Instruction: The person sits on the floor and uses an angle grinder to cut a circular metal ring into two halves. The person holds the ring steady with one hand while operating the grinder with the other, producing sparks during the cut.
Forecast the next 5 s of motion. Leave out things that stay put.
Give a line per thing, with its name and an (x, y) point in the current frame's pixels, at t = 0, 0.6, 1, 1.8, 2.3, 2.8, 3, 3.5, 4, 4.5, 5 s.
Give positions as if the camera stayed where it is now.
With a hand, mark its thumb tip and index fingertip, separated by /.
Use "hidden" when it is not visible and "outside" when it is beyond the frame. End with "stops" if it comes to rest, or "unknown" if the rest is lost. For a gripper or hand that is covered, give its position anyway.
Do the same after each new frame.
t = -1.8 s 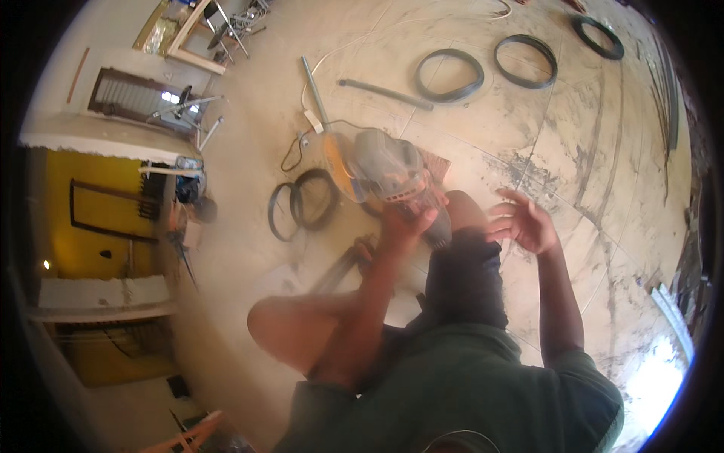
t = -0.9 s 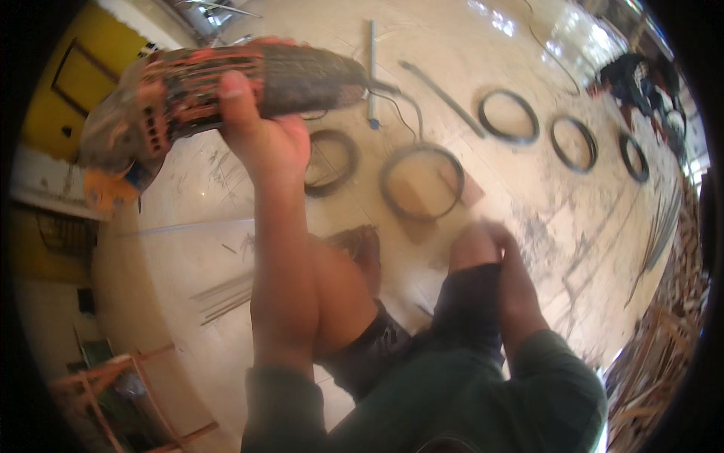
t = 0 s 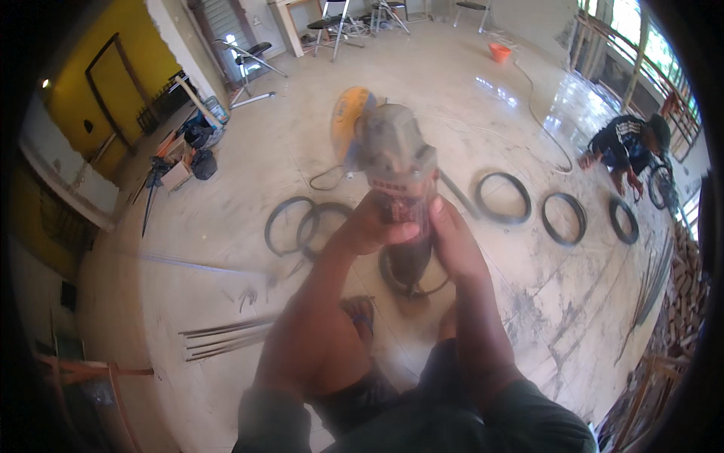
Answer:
orange and grey angle grinder: (402, 198) (482, 190) (484, 192) (484, 203) (492, 207) (503, 209) (498, 206) (504, 217) (501, 220) (566, 197) (631, 169)
left hand: (418, 227)/(424, 168) (460, 268)/(451, 226) (472, 275)/(469, 240) (461, 283)/(464, 259) (461, 289)/(466, 258) (476, 296)/(479, 261) (471, 293)/(470, 273) (472, 297)/(472, 272) (481, 295)/(474, 264) (505, 271)/(506, 208) (300, 189)/(314, 188)
right hand: (431, 198)/(406, 189) (514, 191)/(459, 181) (523, 196)/(467, 178) (524, 204)/(473, 184) (535, 211)/(474, 183) (543, 211)/(493, 188) (536, 207)/(487, 184) (543, 219)/(490, 198) (530, 219)/(489, 206) (555, 186)/(560, 180) (612, 166)/(626, 156)

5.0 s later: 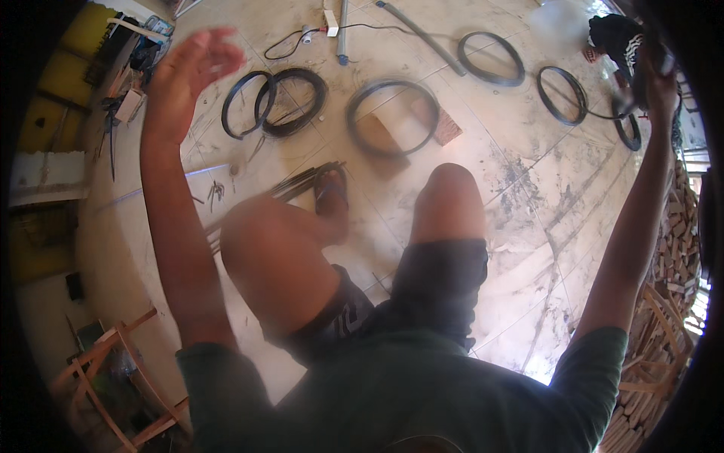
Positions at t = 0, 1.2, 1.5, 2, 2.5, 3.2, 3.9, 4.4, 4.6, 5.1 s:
orange and grey angle grinder: (649, 62) (470, 142) (469, 150) (470, 158) stops
left hand: (210, 41)/(234, 38) (387, 163)/(396, 156) (391, 167)/(399, 159) stops
right hand: (627, 47)/(642, 47) (471, 160)/(475, 148) (467, 167)/(474, 155) (468, 173)/(475, 161) stops

